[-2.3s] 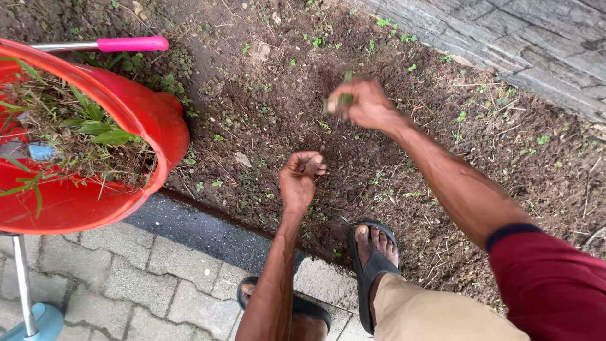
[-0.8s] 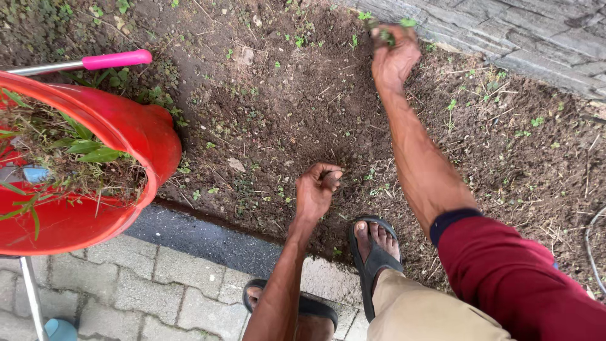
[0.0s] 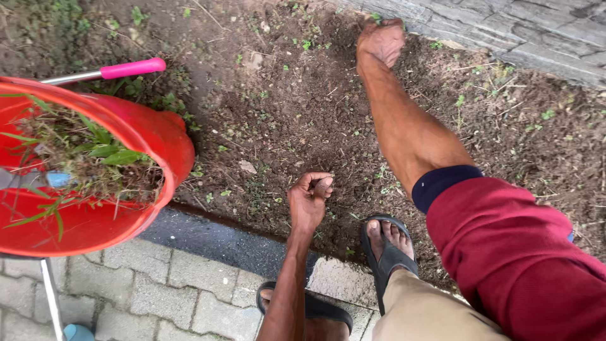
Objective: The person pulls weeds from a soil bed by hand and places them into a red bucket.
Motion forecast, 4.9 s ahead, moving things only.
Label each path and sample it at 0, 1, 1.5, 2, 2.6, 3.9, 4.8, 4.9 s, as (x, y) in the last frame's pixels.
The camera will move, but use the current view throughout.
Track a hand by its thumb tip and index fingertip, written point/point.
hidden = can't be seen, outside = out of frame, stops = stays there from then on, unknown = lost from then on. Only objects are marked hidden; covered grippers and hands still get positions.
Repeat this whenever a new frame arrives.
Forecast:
small clump of weeds and soil: hidden hidden hidden hidden hidden (232, 196) (258, 194) (264, 192)
left hand: (325, 180)/(328, 174) (74, 274)/(52, 262) (353, 200)/(356, 170) (297, 226)/(284, 201) (244, 186)/(243, 185) (249, 194)/(247, 191) (263, 189)/(266, 184) (268, 187)/(272, 181)
right hand: (371, 21)/(378, 26) (219, 198)/(205, 201) (381, 253)/(371, 241) (447, 234)/(449, 223) (285, 205)/(279, 184) (304, 202)/(292, 204) (305, 186)/(293, 189) (343, 170)/(336, 169)

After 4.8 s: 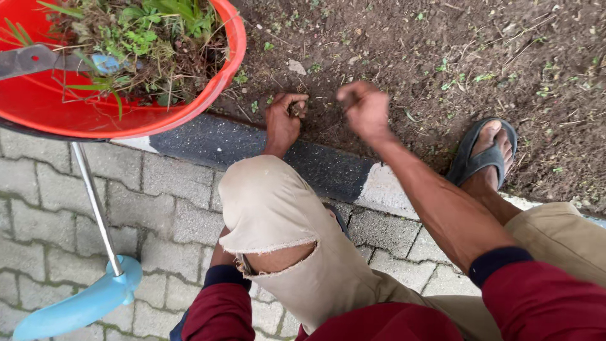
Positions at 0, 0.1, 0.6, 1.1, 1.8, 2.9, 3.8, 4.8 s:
small clump of weeds and soil: (298, 109) (305, 107) (325, 98) (349, 87) (405, 20) outside (451, 51) (490, 106)
bunch of weeds and dry stalks: hidden hidden hidden hidden hidden hidden (585, 53) outside
left hand: (304, 103)/(307, 97) (309, 101)/(314, 93) (353, 102)/(361, 102) (367, 88)/(368, 86) (424, 38)/(423, 33) (500, 2)/(504, 7) (459, 52)/(462, 42) (503, 110)/(508, 108)
right hand: (352, 92)/(340, 95) (397, 65)/(390, 62) (421, 92)/(419, 90) (416, 152)/(426, 156) (484, 63)/(476, 64) outside/(593, 20) (603, 45)/(593, 41) outside

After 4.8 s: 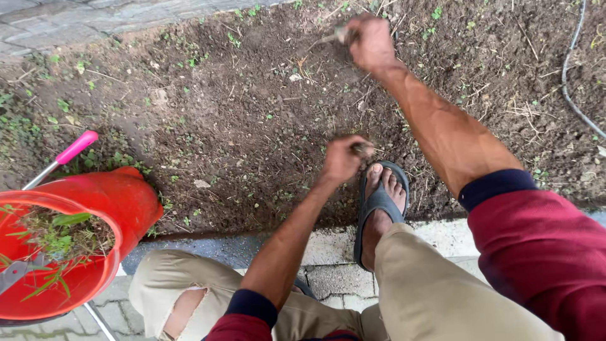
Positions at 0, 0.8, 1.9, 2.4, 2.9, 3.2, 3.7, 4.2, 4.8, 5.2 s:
red plastic bucket: (71, 242) (71, 242) (71, 242) (71, 242) (71, 242) (71, 242) (71, 242) (71, 242) (71, 242) (133, 225)
small clump of weeds and soil: (360, 149) (288, 108) (293, 113) (286, 115) (276, 142) (226, 174) outside outside hidden hidden
bunch of weeds and dry stalks: (341, 36) (381, 31) (406, 28) (408, 54) (357, 111) (297, 129) (199, 212) hidden hidden hidden
left hand: (372, 148)/(375, 145) (300, 105)/(293, 97) (304, 108)/(299, 100) (297, 106)/(292, 100) (291, 137)/(286, 130) (237, 165)/(230, 158) outside/(20, 330) outside (141, 281)/(120, 308) (166, 250)/(170, 248)
right hand: (343, 24)/(338, 26) (377, 22)/(368, 23) (416, 25)/(412, 20) (408, 60)/(404, 43) (336, 117)/(340, 111) (281, 143)/(284, 137) (179, 240)/(170, 227) unknown

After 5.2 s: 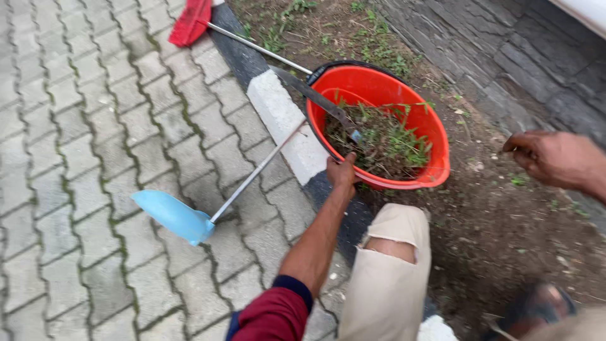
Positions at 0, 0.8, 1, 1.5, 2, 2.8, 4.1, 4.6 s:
red plastic bucket: (376, 126) (301, 90) (284, 72) (288, 65) hidden hidden hidden hidden
bunch of long-bladed weeds: hidden hidden hidden hidden (281, 118) (283, 132) (266, 121) (286, 129)
left hand: (352, 154)/(338, 154) (271, 79)/(265, 78) (260, 68)/(260, 72) (266, 56)/(266, 63) (272, 123)/(266, 118) (284, 126)/(282, 127) (272, 123)/(271, 118) (277, 130)/(277, 131)
right hand: (510, 156)/(505, 150) (487, 194)/(483, 192) (445, 177)/(440, 174) (426, 177)/(421, 178) (357, 138)/(349, 137) (304, 119)/(295, 104) (350, 133)/(349, 131) (340, 140)/(329, 129)

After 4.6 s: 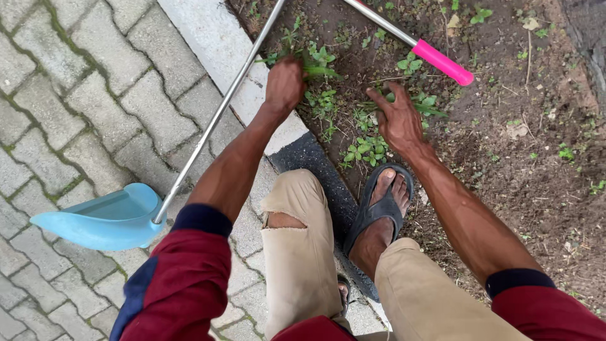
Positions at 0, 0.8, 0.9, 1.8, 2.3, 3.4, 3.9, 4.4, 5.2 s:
bunch of long-bladed weeds: (312, 70) (341, 115) (340, 117) (318, 144) (333, 149) (301, 120) (347, 165) (324, 132) (341, 132)
bunch of green weeds: (424, 110) (381, 101) (389, 96) (388, 126) (372, 156) (364, 166) (431, 138) (415, 172) (402, 125)
left hand: (299, 71)/(299, 70) (351, 124)/(339, 116) (349, 126)/(340, 115) (340, 147)/(337, 144) (324, 162)/(323, 147) (322, 130)/(318, 125) (343, 172)/(345, 159) (322, 144)/(323, 135) (344, 139)/(343, 134)
right hand: (383, 111)/(372, 92) (393, 102)/(380, 94) (400, 99)/(387, 92) (397, 128)/(388, 125) (375, 163)/(363, 150) (369, 174)/(369, 157) (421, 142)/(423, 133) (369, 159)/(359, 149) (405, 140)/(407, 124)

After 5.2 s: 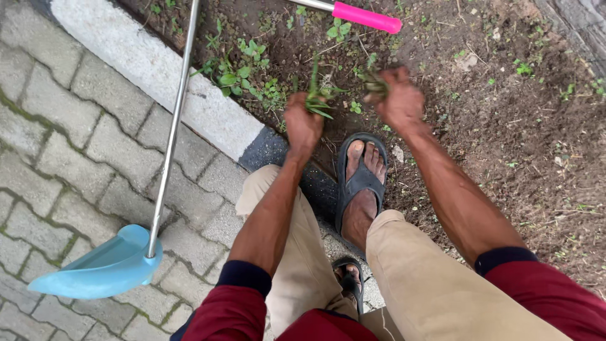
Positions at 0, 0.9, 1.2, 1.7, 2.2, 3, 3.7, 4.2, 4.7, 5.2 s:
small tuft of weeds: hidden hidden hidden hidden (234, 64) (250, 92) (259, 63) (224, 106) (213, 86) (233, 78)
bunch of broad-leaved weeds: (235, 78) (235, 78) (235, 78) (232, 51) (227, 17) (259, 50) (272, 76) (272, 50) (268, 88) (290, 65)
left hand: (319, 105)/(317, 101) outside/(232, 5) (245, 63)/(247, 45) (225, 41)/(236, 35) (224, 73)/(228, 62) (254, 89)/(256, 85) (261, 59)/(264, 63) (236, 98)/(239, 99) (224, 79)/(227, 73) (238, 80)/(243, 71)
right hand: (381, 98)/(380, 81) outside (322, 77)/(319, 68) (274, 66)/(256, 47) (274, 27)/(268, 25) (291, 54)/(283, 56) (300, 107)/(287, 93) (305, 64)/(300, 58) (306, 98)/(286, 88) (308, 77)/(303, 73)

